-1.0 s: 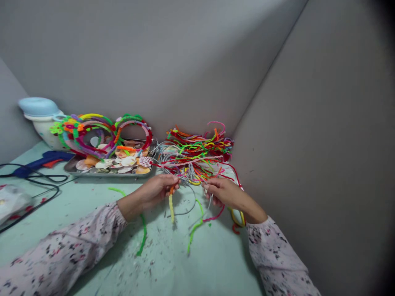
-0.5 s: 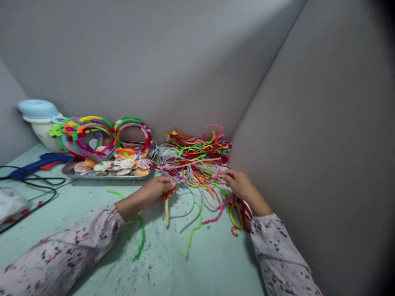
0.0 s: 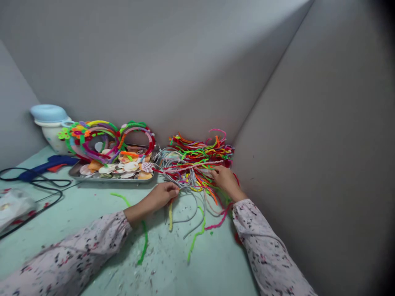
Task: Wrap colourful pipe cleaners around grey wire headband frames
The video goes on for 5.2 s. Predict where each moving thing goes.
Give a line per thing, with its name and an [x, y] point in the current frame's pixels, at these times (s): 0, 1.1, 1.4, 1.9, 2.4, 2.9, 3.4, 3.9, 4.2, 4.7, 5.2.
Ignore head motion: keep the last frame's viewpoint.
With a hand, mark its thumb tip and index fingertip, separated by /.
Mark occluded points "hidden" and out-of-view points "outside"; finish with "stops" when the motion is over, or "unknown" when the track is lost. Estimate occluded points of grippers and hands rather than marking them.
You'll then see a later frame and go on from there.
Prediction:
lime green pipe cleaner: hidden hidden hidden [234, 151] [186, 177] [212, 193] [212, 190] [213, 190] [220, 198] [219, 197] [216, 192]
left hand: [180, 192]/[179, 194] [180, 193]/[178, 195] [182, 194]/[179, 195] [181, 190]/[181, 187] [194, 196]/[194, 194] [199, 227]/[200, 227] [194, 213]/[194, 217] [193, 211]/[190, 221] [198, 219]/[195, 228] [201, 218]/[197, 225] [197, 210]/[192, 216]
right hand: [211, 171]/[211, 175] [230, 169]/[229, 171] [236, 167]/[233, 164] [239, 161]/[239, 152] [189, 186]/[189, 176] [208, 189]/[211, 195] [219, 173]/[221, 181] [230, 170]/[230, 172] [236, 171]/[238, 174] [235, 171]/[237, 175] [236, 170]/[238, 171]

